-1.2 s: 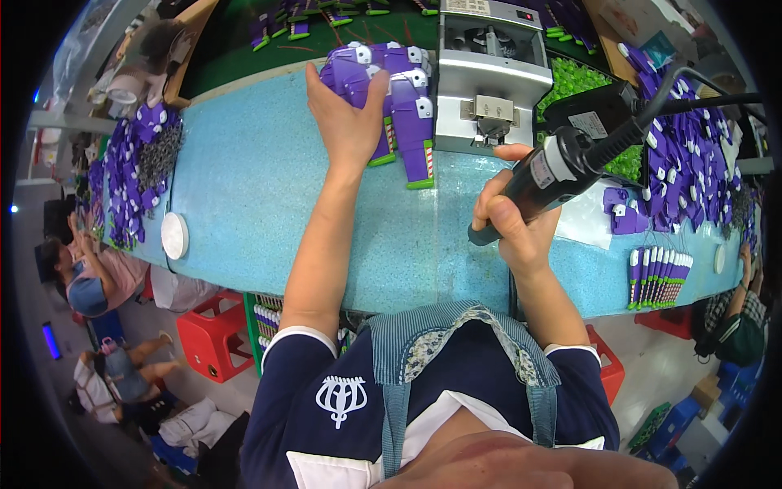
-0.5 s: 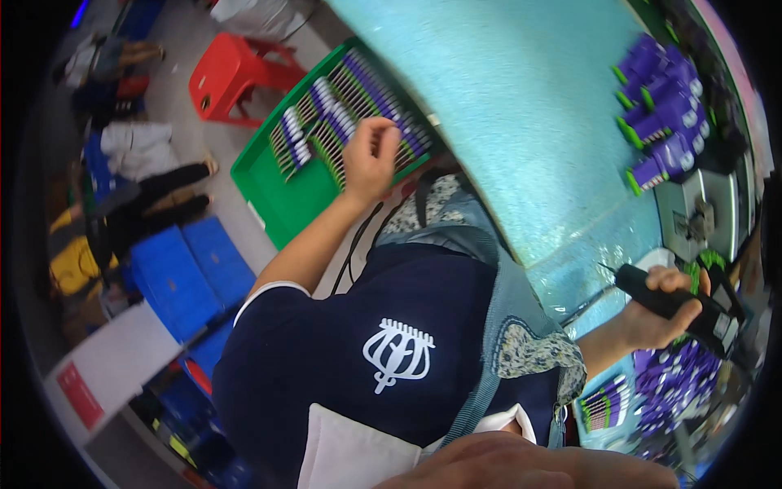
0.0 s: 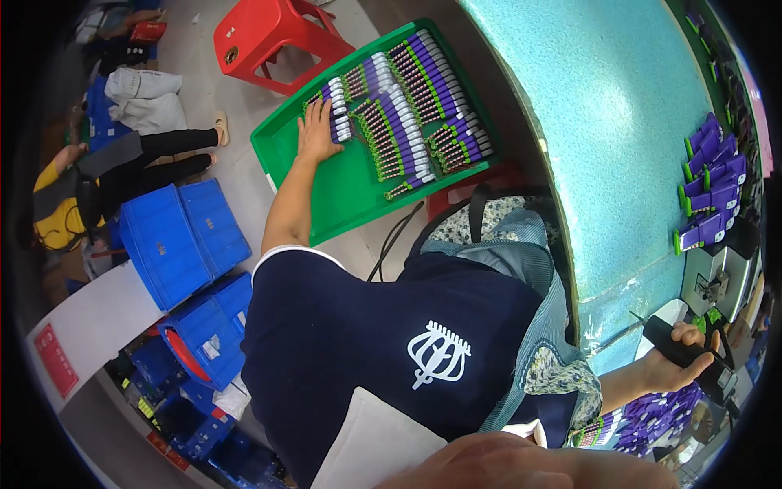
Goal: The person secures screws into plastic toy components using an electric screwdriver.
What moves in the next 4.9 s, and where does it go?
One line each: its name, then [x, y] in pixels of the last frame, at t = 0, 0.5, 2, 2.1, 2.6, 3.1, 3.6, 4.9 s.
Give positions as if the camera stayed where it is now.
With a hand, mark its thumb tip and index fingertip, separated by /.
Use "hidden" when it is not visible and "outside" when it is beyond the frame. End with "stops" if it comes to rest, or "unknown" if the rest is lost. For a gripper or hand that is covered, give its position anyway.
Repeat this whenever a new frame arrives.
black electric screwdriver: [688, 355] [690, 351] [682, 357] [681, 354] [675, 358] [674, 358] [673, 359] [676, 370]
large bunch of purple toy wings: [330, 120] [332, 123] [635, 128] [636, 133] [627, 144] stops
small bunch of purple toy wings: [323, 93] [323, 93] [323, 93] [323, 93] [323, 93] [323, 93] [323, 93] [617, 38]
left hand: [339, 147]/[328, 101] [343, 144]/[334, 101] [623, 156]/[639, 80] [627, 168]/[647, 87] [390, 212]/[377, 202] [389, 205]/[383, 200] [383, 195]/[371, 181] [611, 61]/[597, 20]
right hand: [708, 364]/[715, 329] [712, 356]/[717, 321] [691, 361]/[702, 326] [692, 360]/[702, 325] [695, 366]/[703, 331] unknown

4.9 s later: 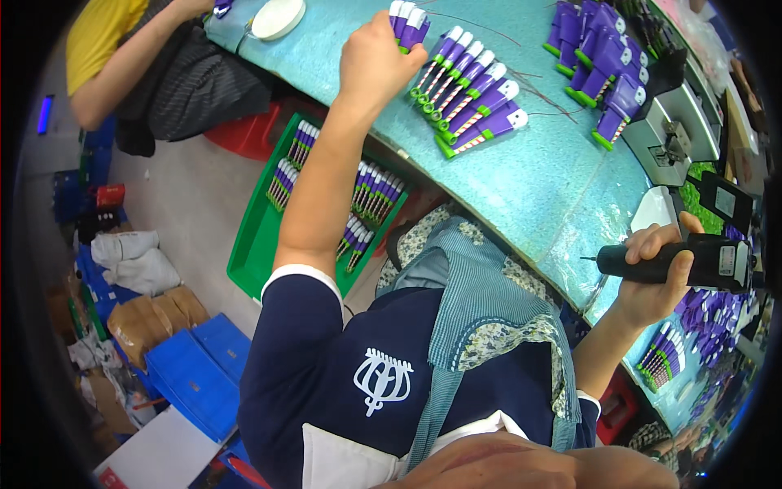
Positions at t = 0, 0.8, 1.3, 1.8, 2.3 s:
black electric screwdriver: [674, 263] [675, 246] [671, 251] [666, 251] [657, 253]
left hand: [419, 46]/[390, 24] [362, 251]/[337, 219] [363, 254]/[342, 216] [362, 256]/[343, 213] [359, 257]/[335, 212]
right hand: [691, 261]/[685, 209] [702, 238]/[685, 194] [698, 245]/[682, 202] [694, 247]/[679, 206] [688, 248]/[672, 205]

